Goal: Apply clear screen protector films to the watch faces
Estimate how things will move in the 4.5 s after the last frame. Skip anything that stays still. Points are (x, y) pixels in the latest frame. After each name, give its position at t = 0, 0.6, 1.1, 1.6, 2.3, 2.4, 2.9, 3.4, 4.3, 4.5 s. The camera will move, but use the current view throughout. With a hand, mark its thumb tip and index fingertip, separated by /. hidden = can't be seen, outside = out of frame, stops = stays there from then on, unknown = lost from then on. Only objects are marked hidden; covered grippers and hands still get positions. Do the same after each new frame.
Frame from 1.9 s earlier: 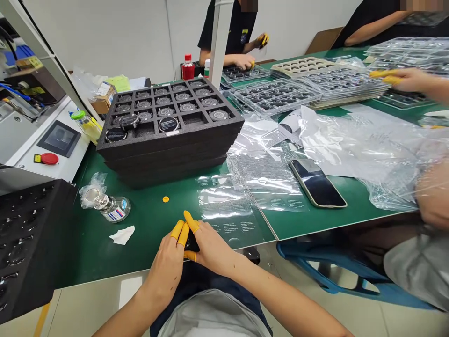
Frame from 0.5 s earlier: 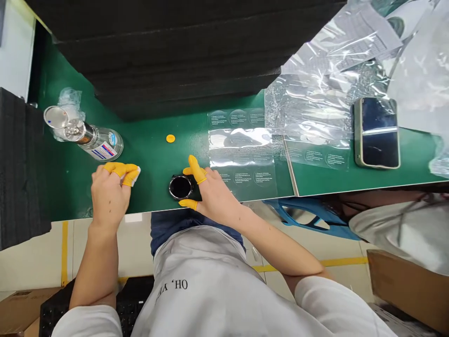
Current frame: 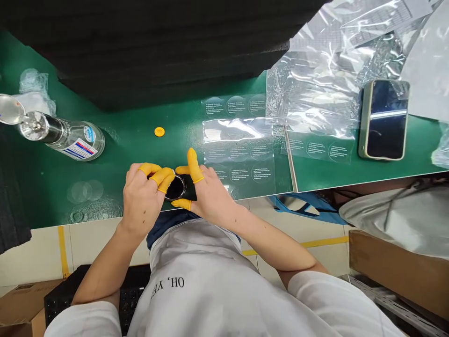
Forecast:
small white wiping cloth: (170, 175) (175, 195) (162, 179) (97, 167) (92, 167) stops
clear sheet of screen protectors: (238, 145) (238, 145) (238, 145) (238, 146) (239, 160) (239, 159) (229, 151) stops
round printed protector film: hidden hidden hidden hidden hidden hidden (184, 200) (173, 187) stops
left hand: (167, 175)/(170, 174) (166, 196)/(174, 198) (159, 179)/(162, 181) (120, 167)/(110, 149) (216, 207)/(225, 205) (216, 206)/(224, 205) (173, 198)/(182, 202) (160, 181)/(162, 182) (169, 178)/(165, 183) (169, 180)/(166, 183)
right hand: (171, 197)/(185, 146) (168, 196)/(169, 156) (169, 197)/(171, 151) (234, 152)/(247, 105) (250, 192)/(253, 150) (250, 191)/(254, 149) (229, 168)/(237, 122) (172, 205)/(170, 173) (172, 202)/(170, 164) (171, 202)/(171, 165)

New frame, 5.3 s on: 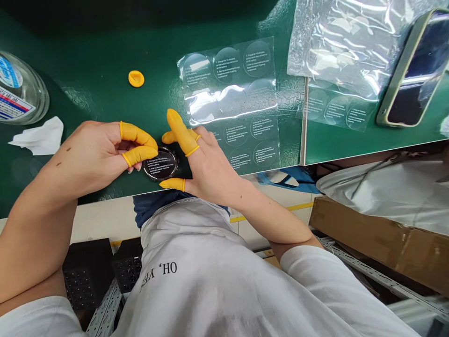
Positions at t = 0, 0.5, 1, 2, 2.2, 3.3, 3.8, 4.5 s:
round black watch: hidden hidden hidden hidden hidden hidden (153, 163) (166, 156)
clear sheet of screen protectors: (232, 108) (232, 108) (232, 108) (234, 120) (233, 121) (226, 118) stops
left hand: (152, 152)/(153, 155) (148, 154)/(153, 156) (144, 151)/(153, 144) unknown
right hand: (159, 182)/(153, 131) (159, 183)/(153, 135) (157, 186)/(156, 123) (211, 136)/(227, 77) (208, 137)/(222, 79) (200, 135)/(207, 85) (154, 192)/(149, 123) (159, 173)/(147, 126)

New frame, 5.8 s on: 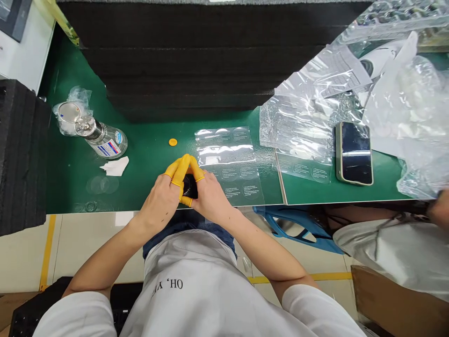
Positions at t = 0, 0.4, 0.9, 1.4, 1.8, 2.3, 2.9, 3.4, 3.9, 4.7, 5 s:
round black watch: (189, 186) (190, 188) (169, 181) (169, 181) (170, 182) (178, 182) (171, 182) stops
small white wiping cloth: (115, 167) (115, 167) (115, 167) (152, 182) (156, 180) (159, 181) (162, 183) (160, 159) (90, 182) stops
clear sheet of screen protectors: (227, 166) (227, 166) (227, 166) (227, 166) (227, 166) (227, 166) (227, 166) (227, 166) (215, 165) (218, 174) (216, 172)
left hand: (175, 185)/(183, 169) (173, 186)/(184, 183) (96, 185)/(82, 167) (149, 178)/(149, 175) (161, 176)/(160, 176) (169, 181)/(175, 185) (154, 186)/(160, 186) (157, 162)/(158, 160) (150, 189)/(154, 178) (215, 211)/(220, 212) (217, 211)/(222, 215)
right hand: (180, 194)/(180, 166) (178, 197)/(180, 167) (179, 196)/(181, 156) (176, 198)/(183, 156) (169, 197)/(166, 160) (171, 191)/(168, 162) (168, 194)/(167, 165) (163, 198)/(172, 150) (238, 168)/(229, 141) (241, 185)/(229, 160) (239, 181)/(228, 156)

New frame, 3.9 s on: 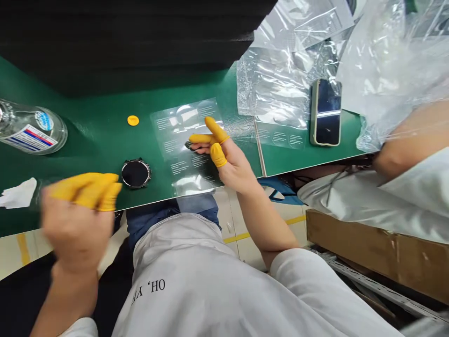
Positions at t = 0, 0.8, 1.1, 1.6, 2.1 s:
clear sheet of screen protectors: (189, 147) (193, 158) (191, 155) (192, 145) (192, 145)
round printed protector film: hidden (197, 182) (198, 181) (137, 177) (141, 177)
left hand: (114, 189)/(112, 176) (195, 199)/(201, 199) (197, 199)/(202, 202) (121, 175)/(121, 174) (134, 166)/(133, 168)
right hand: (214, 148)/(201, 116) (219, 169)/(203, 139) (216, 164)/(202, 134) (169, 177)/(168, 123) (138, 197)/(134, 145)

